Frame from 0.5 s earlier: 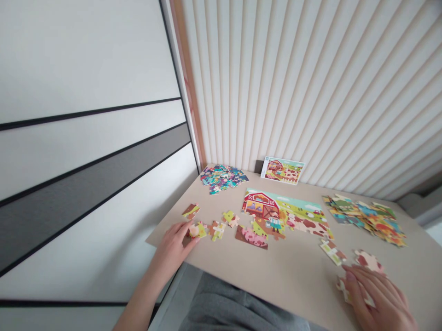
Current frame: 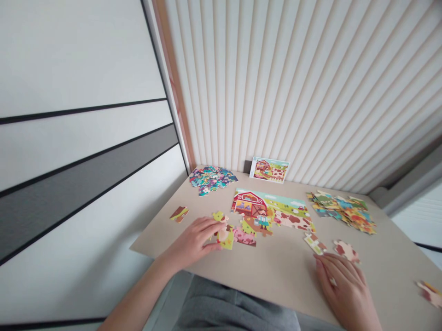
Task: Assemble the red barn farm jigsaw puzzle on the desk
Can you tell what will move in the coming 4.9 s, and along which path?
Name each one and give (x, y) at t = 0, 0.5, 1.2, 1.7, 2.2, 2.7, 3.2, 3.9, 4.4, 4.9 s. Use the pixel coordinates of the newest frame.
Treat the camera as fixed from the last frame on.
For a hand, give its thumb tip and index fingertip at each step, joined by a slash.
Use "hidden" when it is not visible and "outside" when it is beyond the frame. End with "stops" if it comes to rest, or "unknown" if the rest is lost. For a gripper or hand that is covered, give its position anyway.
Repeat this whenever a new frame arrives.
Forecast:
green puzzle piece with cream sheep: (224, 237) (238, 224) (235, 221) (237, 219) stops
puzzle piece with white fence: (315, 243) (315, 243) (315, 243) (315, 243) (315, 243) (315, 243) (315, 243) (314, 242) (310, 247) (306, 247)
left hand: (220, 244)/(227, 225) (239, 236)/(237, 219) (230, 228)/(234, 217) (232, 224)/(238, 214) (232, 223)/(237, 216) (233, 232)/(242, 229) (233, 233)/(246, 221) (218, 232)/(222, 219) stops
right hand: (318, 268)/(317, 260) (317, 267)/(315, 258) (317, 267)/(314, 258) (317, 267)/(314, 259) (317, 267)/(314, 259) (317, 267)/(314, 259) (316, 265)/(313, 258) (321, 256)/(318, 246) (315, 254)/(311, 244) (326, 251)/(323, 243)

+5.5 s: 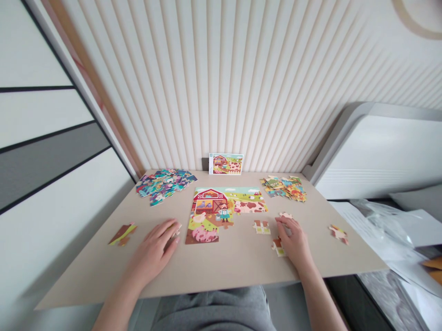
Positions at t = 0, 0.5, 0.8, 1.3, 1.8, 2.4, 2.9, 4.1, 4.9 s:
brown edge puzzle piece with green stripe: (123, 234) (123, 234) (123, 234) (123, 234) (123, 234) (123, 234) (123, 234) (180, 239) (230, 230)
green puzzle piece with cow patch: hidden hidden hidden (171, 228) (171, 228) (174, 226) (216, 245) (225, 250) (222, 256)
left hand: (177, 239)/(181, 225) (177, 240)/(181, 225) (177, 240)/(182, 225) (152, 229)/(155, 228) (172, 235)/(170, 222) (174, 235)/(168, 219) (221, 260)/(214, 233) (180, 228)/(179, 220) (202, 241)/(207, 230)
right hand: (280, 224)/(275, 221) (266, 233)/(264, 222) (266, 232)/(267, 220) (276, 227)/(273, 221) (276, 227)/(273, 223) (268, 231)/(264, 228) (224, 248)/(221, 236) (232, 254)/(225, 244) (239, 226)/(231, 222)

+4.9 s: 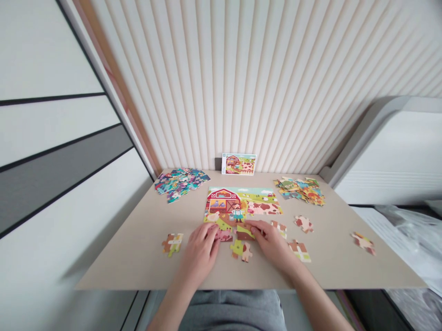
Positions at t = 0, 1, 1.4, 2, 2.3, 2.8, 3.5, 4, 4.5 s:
brown edge puzzle piece with green stripe: (245, 231) (238, 235) stops
green puzzle piece with cow patch: (241, 250) (241, 250) (241, 250) (241, 250) (241, 250) (241, 250) (242, 257) (257, 232) (254, 232)
left hand: (216, 240)/(221, 229) (232, 269)/(240, 263) (228, 257)/(234, 237) (229, 256)/(234, 234) (229, 255)/(234, 234) (227, 254)/(235, 235) stops
right hand: (254, 227)/(245, 223) (247, 241)/(242, 235) (246, 241)/(241, 238) (246, 240)/(240, 237) (247, 240)/(240, 238) (247, 240)/(240, 239) (252, 268)/(246, 249) (267, 238)/(260, 229) (260, 243)/(250, 234)

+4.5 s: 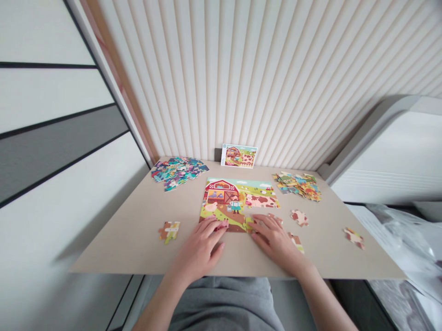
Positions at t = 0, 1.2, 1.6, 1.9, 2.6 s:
green puzzle piece with cow patch: (253, 223) (255, 226) (288, 223) (329, 233) (331, 236)
right hand: (257, 234)/(248, 225) (255, 233)/(253, 221) (289, 232)/(287, 221) (327, 238)/(331, 231) (276, 225)/(272, 217)

